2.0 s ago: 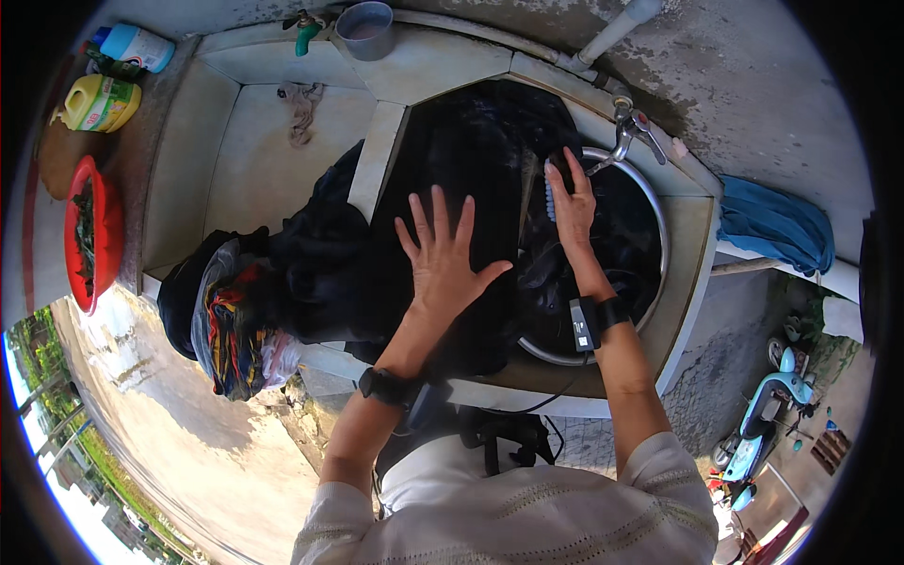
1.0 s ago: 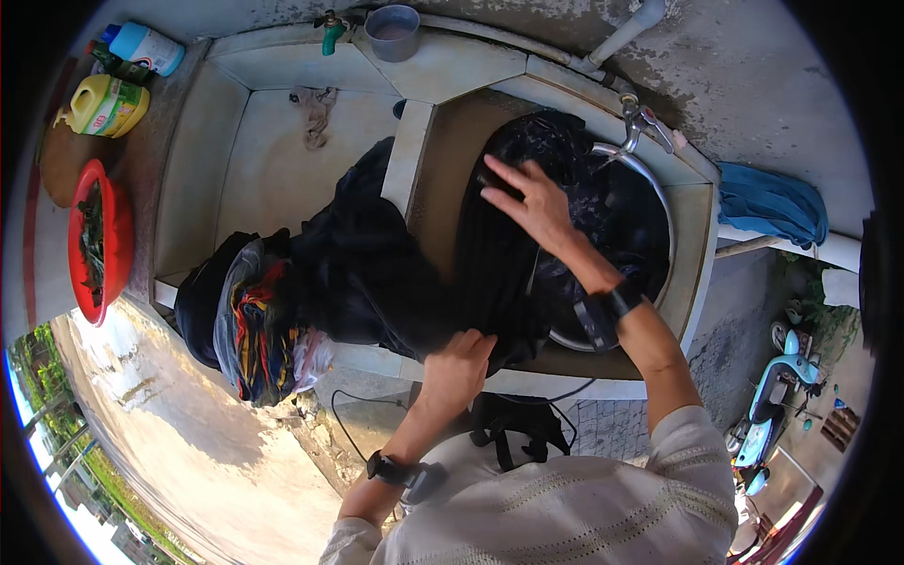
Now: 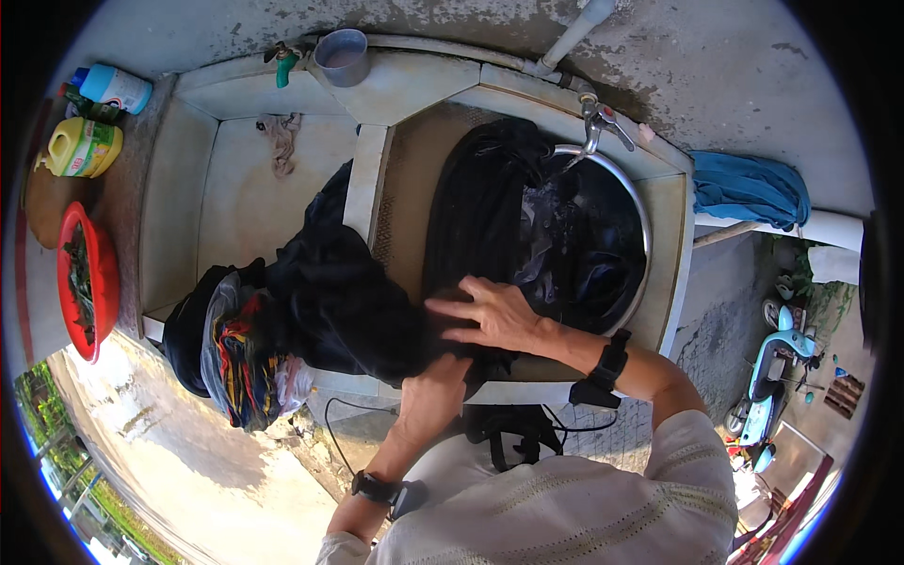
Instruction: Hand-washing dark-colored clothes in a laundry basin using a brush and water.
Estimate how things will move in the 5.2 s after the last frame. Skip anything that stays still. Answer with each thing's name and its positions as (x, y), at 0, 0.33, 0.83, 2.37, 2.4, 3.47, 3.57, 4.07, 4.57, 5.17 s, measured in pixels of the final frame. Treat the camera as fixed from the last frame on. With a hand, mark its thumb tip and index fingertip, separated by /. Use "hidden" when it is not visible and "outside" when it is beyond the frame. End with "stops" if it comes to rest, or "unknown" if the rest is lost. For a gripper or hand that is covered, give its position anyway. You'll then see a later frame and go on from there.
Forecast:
black trousers: (431, 275) (452, 286) (431, 291) (476, 291) (476, 291) (397, 324) (391, 330) (401, 322) (400, 292) (423, 306)
scrub brush with white bristles: (455, 311) (481, 135) (521, 121) hidden hidden hidden (491, 259) (463, 286) (450, 293) (464, 137)
left hand: (456, 380)/(469, 360) (463, 379)/(473, 357) (472, 317)/(483, 291) (483, 181)/(466, 149) (490, 215)/(479, 179) (498, 339)/(499, 312) (494, 342)/(494, 314) (492, 352)/(490, 331) (496, 345)/(496, 318) (495, 347)/(500, 319)
right hand: (452, 302)/(438, 267) (461, 144)/(477, 113) (499, 141)/(539, 98) (560, 248)/(584, 231) (560, 243)/(577, 232) (487, 144)/(497, 120) (476, 241)/(473, 209) (462, 265)/(451, 229) (441, 288)/(427, 252) (445, 152)/(445, 121)

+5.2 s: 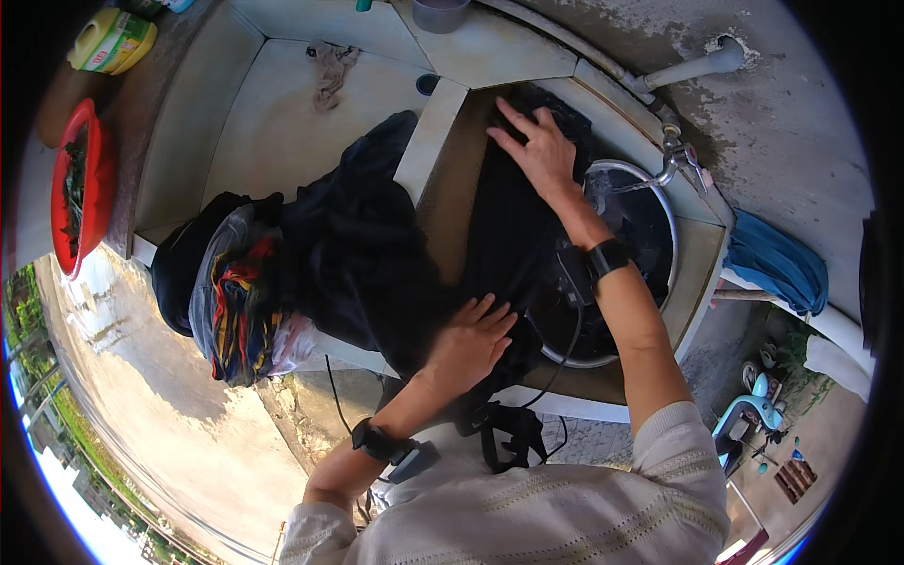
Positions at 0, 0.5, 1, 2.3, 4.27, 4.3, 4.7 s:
black trousers: (445, 290) (466, 280) (478, 260) (451, 262) (470, 261) (458, 262) (453, 262)
scrub brush with white bristles: (517, 124) (569, 140) (570, 221) (538, 135) (546, 132) (534, 133) (539, 120)
left hand: (501, 343)/(511, 316) (500, 337)/(506, 318) (513, 237)/(527, 199) (500, 314)/(500, 287) (488, 310)/(508, 292) (488, 310)/(508, 292) (496, 309)/(515, 289)
right hand: (494, 133)/(501, 103) (546, 140)/(561, 115) (557, 216)/(584, 200) (513, 107)/(527, 88) (505, 145)/(516, 113) (509, 136)/(520, 106) (519, 121)/(531, 97)

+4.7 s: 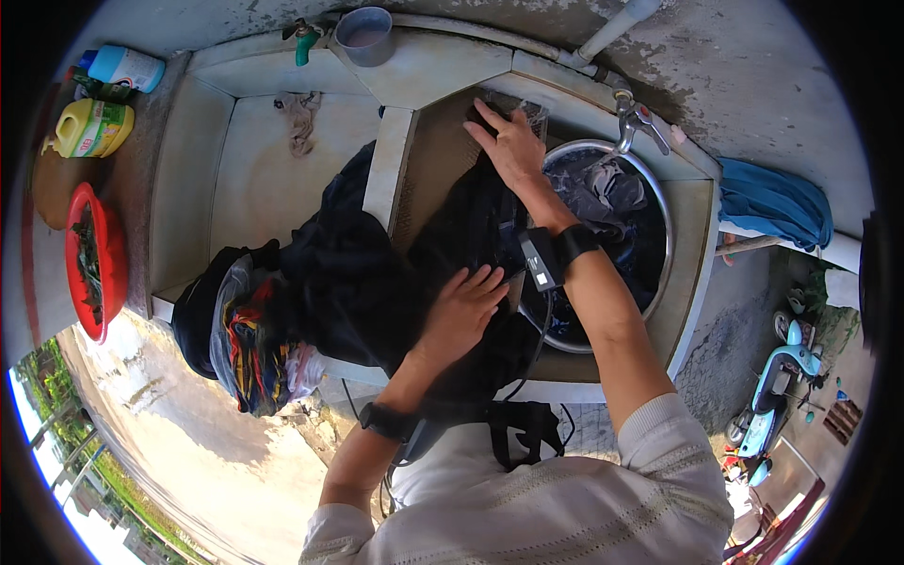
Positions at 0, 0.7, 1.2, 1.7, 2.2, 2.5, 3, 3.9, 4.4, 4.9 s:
black trousers: (431, 275) (421, 303) (499, 298) (604, 260) (572, 263) (575, 273) (566, 271) (599, 270) (685, 247) (606, 251)
scrub brush with white bristles: (492, 120) (469, 213) (572, 210) (653, 213) hidden hidden hidden (608, 263) (650, 256) (664, 320)
left hand: (490, 310)/(504, 288) (363, 260)/(322, 226) (564, 319)/(546, 297) (548, 250)/(529, 204) (546, 250)/(546, 200) (541, 229)/(537, 207) (547, 231)/(524, 196) (623, 225)/(620, 221) unknown
right hand: (472, 126)/(479, 101) (448, 219)/(452, 148) (571, 260)/(596, 207) (646, 206)/(666, 175) (570, 224)/(580, 203) (589, 223)/(592, 226) (574, 249)/(589, 227) (600, 279)/(638, 228) (647, 261)/(671, 205) (658, 338)/(686, 267)

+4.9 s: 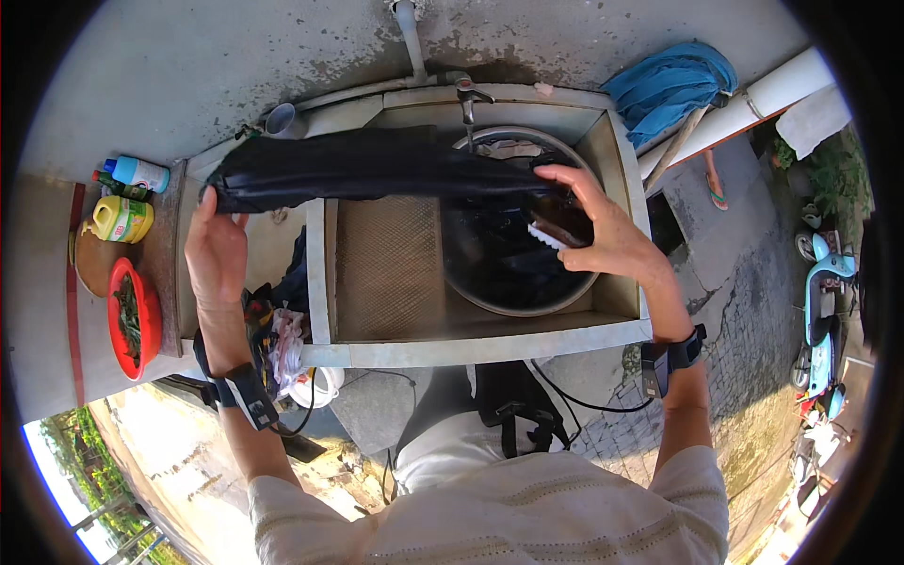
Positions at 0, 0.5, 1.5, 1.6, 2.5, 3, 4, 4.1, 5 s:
black trousers: (403, 169) (412, 254) (400, 226) (400, 226) (400, 226) (385, 247) (387, 246) (388, 265) (394, 238)
scrub brush with white bristles: (557, 226) (483, 194) (531, 191) (534, 193) (550, 198) (419, 222) (396, 153) (391, 236) (447, 162)
left hand: (203, 192)/(222, 172) (353, 284)/(347, 256) (317, 150)/(305, 137) (307, 141)/(295, 127) (433, 232)/(420, 216) (427, 338)/(438, 312) (426, 342)/(440, 320) (422, 341)/(434, 322) (463, 306)/(454, 279)
right hand: (567, 249)/(545, 168) (478, 202)/(473, 157) (517, 175)/(523, 177) (525, 179)/(523, 183) (539, 206)/(559, 193) (404, 237)/(395, 206) (375, 163)/(375, 144) (376, 242)/(368, 220) (425, 157)/(428, 135)

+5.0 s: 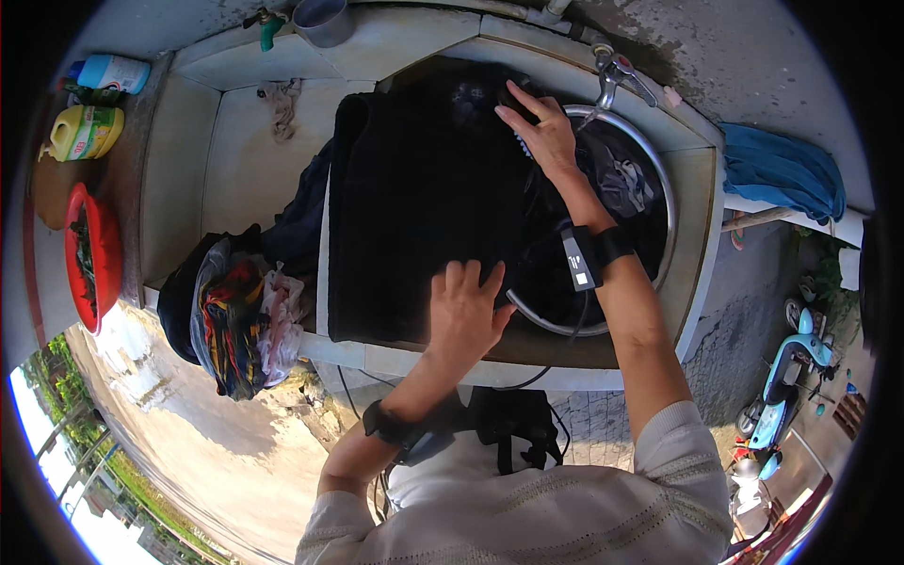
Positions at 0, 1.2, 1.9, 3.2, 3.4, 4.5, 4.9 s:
black trousers: (438, 205) (460, 228) (447, 223) (528, 250) (780, 350) (554, 262) (542, 265)
scrub brush with white bristles: (525, 127) (524, 101) (439, 285) (489, 92) stops
left hand: (504, 311)/(500, 275) (480, 336)/(483, 321) (484, 350)/(491, 327) (425, 301)/(409, 246) (646, 385)/(760, 301) (529, 226)/(528, 201) (516, 224)/(513, 207)
right hand: (502, 112)/(510, 85) (501, 103)/(514, 79) (433, 311)/(418, 281) (616, 159)/(592, 141) unknown

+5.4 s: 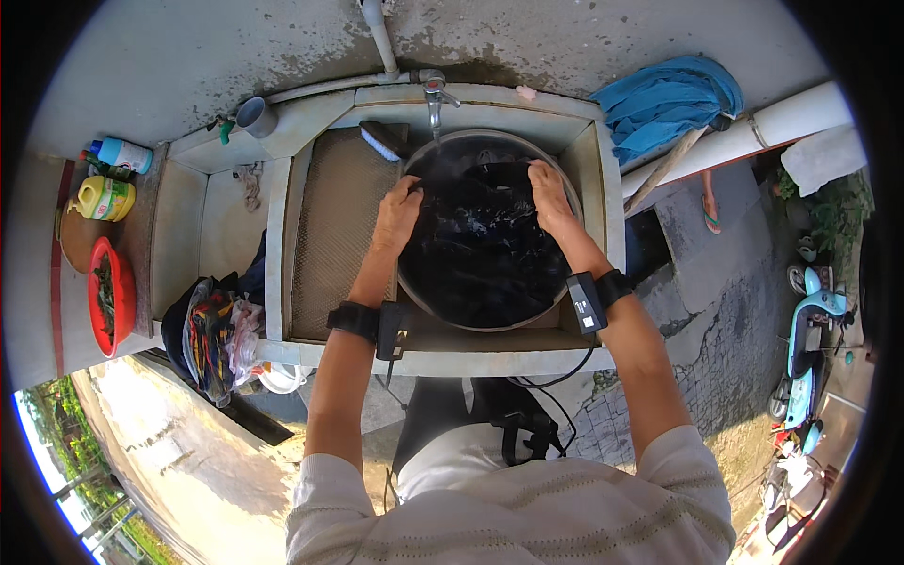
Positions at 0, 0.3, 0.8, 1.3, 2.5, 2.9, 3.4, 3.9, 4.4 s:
black trousers: (480, 233) (479, 91) (463, 251) (362, 138) (384, 245) (384, 243) (407, 241) (453, 212) (478, 269)
left hand: (417, 190)/(419, 184) outside (437, 232)/(415, 191) (445, 219)/(442, 204) (377, 271)/(344, 242) (386, 271)/(337, 247) (383, 271)/(338, 242) (428, 248)/(423, 210) (450, 252)/(445, 233)
right hand: (528, 165)/(522, 167) outside (450, 225)/(456, 191) (330, 70)/(324, 61) (347, 277)/(357, 256) (348, 263)/(353, 245) (352, 255)/(361, 238) (435, 167)/(451, 140) (456, 204)/(468, 176)

